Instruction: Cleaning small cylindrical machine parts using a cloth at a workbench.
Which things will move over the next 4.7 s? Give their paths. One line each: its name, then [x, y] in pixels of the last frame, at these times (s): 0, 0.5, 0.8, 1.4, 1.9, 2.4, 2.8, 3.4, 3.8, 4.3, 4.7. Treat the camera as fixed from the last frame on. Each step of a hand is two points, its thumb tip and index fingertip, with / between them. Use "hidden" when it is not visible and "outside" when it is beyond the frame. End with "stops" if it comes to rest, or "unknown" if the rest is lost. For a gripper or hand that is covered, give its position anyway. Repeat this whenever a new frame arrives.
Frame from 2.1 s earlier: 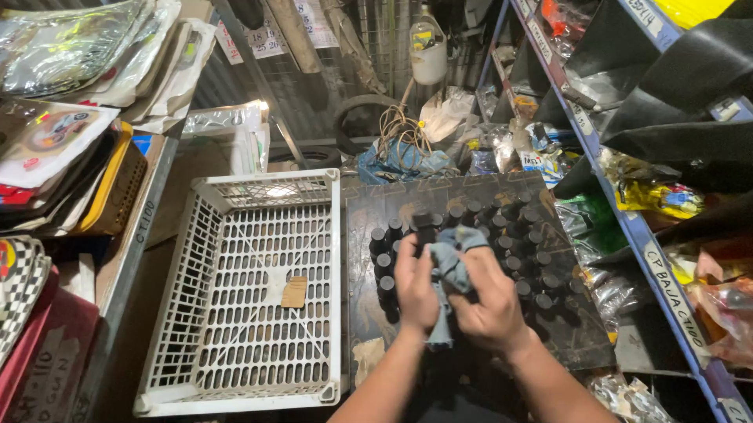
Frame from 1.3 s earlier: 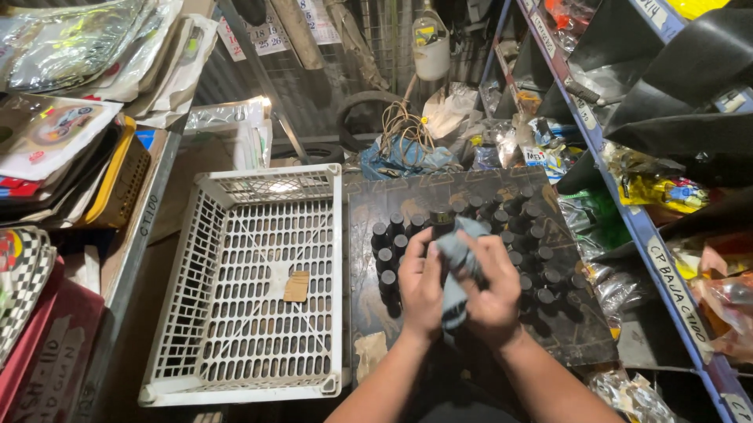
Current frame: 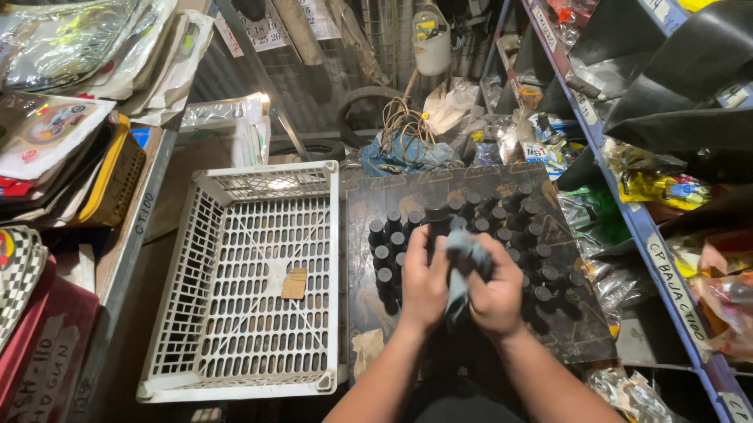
blue-grey cloth: [462, 258] [461, 247] [471, 244] [448, 278] [457, 265] [468, 264] [467, 266] [469, 263] [496, 261] [490, 263] [375, 258]
small black bottle-shaped cylinder: [440, 249] [442, 247] [450, 255] [421, 241] [448, 248] [449, 250] [452, 255] [449, 248] [481, 249] [461, 251] [346, 246]
left hand: [442, 237]/[450, 229] [437, 235]/[451, 236] [442, 248]/[455, 233] [426, 231]/[418, 218] [433, 243]/[452, 251] [447, 253]/[452, 236] [442, 258]/[450, 241] [448, 255]/[455, 241] [473, 252]/[485, 247] [465, 248]/[471, 239] [360, 250]/[345, 233]
right hand: [459, 258]/[460, 243] [460, 254]/[459, 248] [461, 253]/[464, 224] [434, 284]/[432, 264] [450, 276]/[455, 268] [463, 306]/[475, 276] [476, 274]/[477, 265] [464, 276]/[468, 264] [487, 259]/[495, 261] [480, 263]/[492, 267] [362, 266]/[368, 258]

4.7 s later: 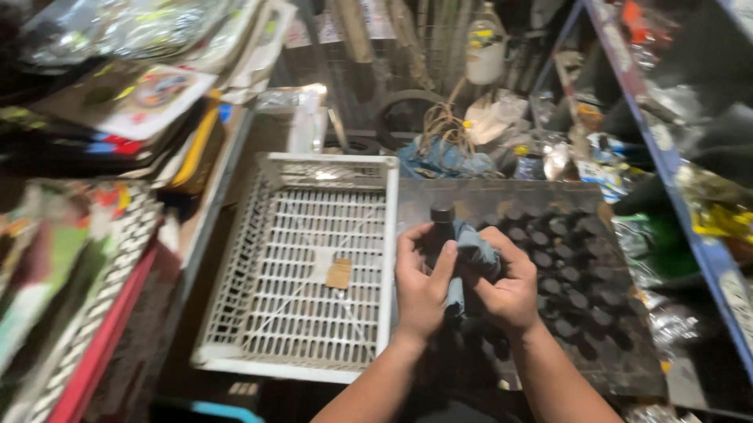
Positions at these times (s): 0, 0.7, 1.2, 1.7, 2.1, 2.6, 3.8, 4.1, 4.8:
blue-grey cloth: [469, 255] [441, 239] [620, 273] [608, 273] [515, 266] [501, 269] [627, 275] [625, 289] [567, 283]
small black bottle-shaped cylinder: [441, 239] [425, 238] [566, 265] [549, 259] [474, 248] [481, 253] [573, 260] [566, 251] [527, 248]
left hand: [458, 244]/[439, 225] [415, 251]/[420, 241] [595, 277]/[591, 262] [577, 268]/[578, 261] [502, 259]/[493, 240] [481, 252]/[495, 249] [596, 263]/[597, 256] [591, 256]/[591, 248] [547, 246]/[550, 243]
right hand: [455, 261]/[461, 253] [446, 271]/[440, 241] [610, 292]/[646, 249] [599, 294]/[613, 268] [511, 281]/[520, 258] [495, 286]/[506, 263] [630, 291]/[640, 268] [635, 315]/[628, 287] [577, 299]/[564, 280]

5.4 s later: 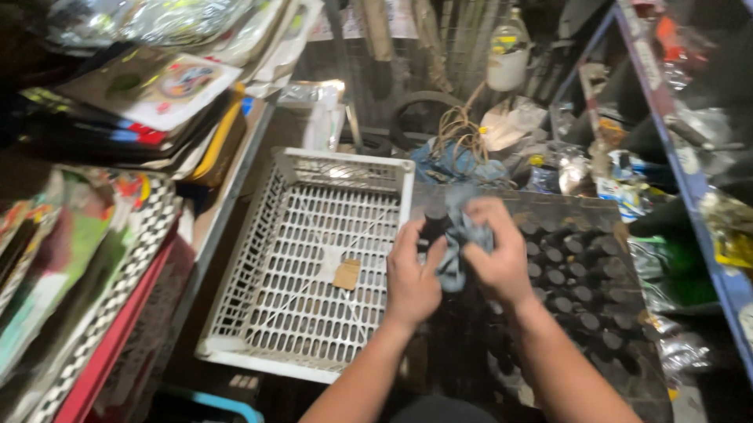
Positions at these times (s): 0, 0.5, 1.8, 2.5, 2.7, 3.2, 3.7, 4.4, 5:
blue-grey cloth: [461, 235] [402, 173] [405, 174] [486, 237] [518, 234] [582, 287] [598, 319] [494, 295] [523, 303]
small black bottle-shaped cylinder: [434, 233] [385, 188] [387, 187] [394, 194] stops
small black bottle-shaped cylinder: hidden hidden hidden hidden [436, 235] [551, 252] [559, 282] [474, 278] [500, 264]
left hand: [443, 238]/[437, 228] [385, 195]/[379, 181] [384, 190]/[369, 167] [449, 246]/[448, 233] [464, 233]/[452, 217] [569, 243]/[573, 221] [580, 278]/[581, 256] [466, 278]/[494, 254] [504, 280]/[511, 253]
right hand: [465, 247]/[469, 229] [401, 184]/[400, 164] [404, 185]/[403, 165] [494, 241]/[494, 223] [518, 244]/[523, 217] [577, 315]/[586, 288] [589, 347]/[606, 330] [484, 345]/[490, 295] [511, 328]/[534, 290]

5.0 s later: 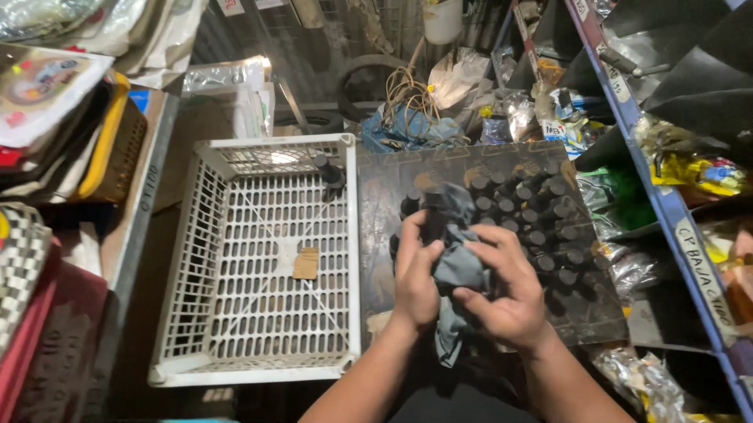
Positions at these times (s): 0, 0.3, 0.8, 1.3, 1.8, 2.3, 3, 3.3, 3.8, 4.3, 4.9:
blue-grey cloth: [455, 261] [541, 244] [548, 244] [481, 241] [441, 210] [483, 236] [588, 221] [542, 243] [482, 232] [452, 219] [507, 250]
small black bottle-shaped cylinder: [435, 226] [515, 211] [534, 212] [462, 185] [434, 182] [456, 188] [567, 217] [530, 207] [463, 200] [425, 194] [484, 196]
left hand: [435, 242]/[440, 212] [507, 229]/[512, 200] [525, 227]/[521, 201] [445, 191]/[452, 153] [417, 197]/[429, 167] [470, 195]/[442, 165] [549, 214]/[574, 208] [507, 214]/[530, 205] [462, 214]/[456, 201] [422, 197]/[428, 188] [494, 206]/[480, 187]
right hand: [448, 288]/[463, 245] [527, 234]/[556, 198] [546, 233]/[554, 210] [482, 239]/[490, 222] [445, 194]/[450, 180] [483, 225]/[487, 212] [590, 210]/[606, 188] [539, 240]/[555, 222] [486, 222]/[494, 208] [456, 211]/[463, 197] [502, 239]/[515, 215]

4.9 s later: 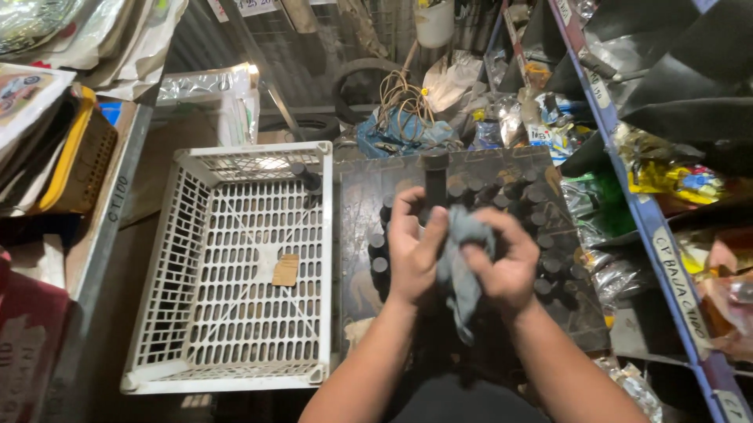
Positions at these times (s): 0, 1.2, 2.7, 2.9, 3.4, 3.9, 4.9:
blue-grey cloth: [464, 256] [470, 246] [462, 230] [463, 248] [504, 230] [490, 234] [413, 248]
small black bottle-shaped cylinder: [435, 202] [455, 217] [442, 210] [437, 208] [480, 209] [472, 214] [382, 189]
left hand: [444, 212]/[433, 192] [444, 220]/[458, 216] [433, 208]/[446, 201] [449, 205]/[435, 193] [494, 214]/[480, 200] [469, 217]/[479, 208] [379, 186]/[400, 181]
right hand: [459, 245]/[472, 221] [470, 235]/[477, 224] [464, 209]/[465, 199] [457, 241]/[462, 224] [498, 217]/[512, 196] [484, 223]/[502, 203] [405, 241]/[421, 225]

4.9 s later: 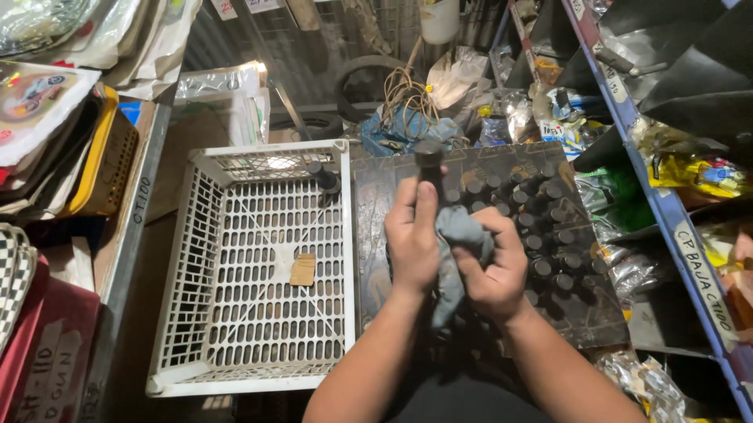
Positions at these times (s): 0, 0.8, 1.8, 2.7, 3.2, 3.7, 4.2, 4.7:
blue-grey cloth: [458, 249] [528, 253] [507, 247] [472, 259] [496, 261] [518, 244] [499, 248] [461, 251]
small black bottle-shaped cylinder: [429, 190] [515, 209] [484, 226] [450, 216] [478, 216] [491, 216] [469, 219] [437, 211]
left hand: [427, 187]/[447, 182] [511, 208]/[522, 212] [481, 220]/[490, 229] [443, 212]/[454, 225] [479, 214]/[469, 213] [510, 222]/[493, 218] [482, 214]/[478, 217] [443, 208]/[446, 205]
right hand: [450, 242]/[464, 225] [535, 263]/[532, 226] [508, 219]/[503, 213] [462, 261]/[475, 240] [490, 262]/[502, 240] [517, 229]/[514, 225] [496, 242]/[496, 231] [457, 254]/[476, 239]

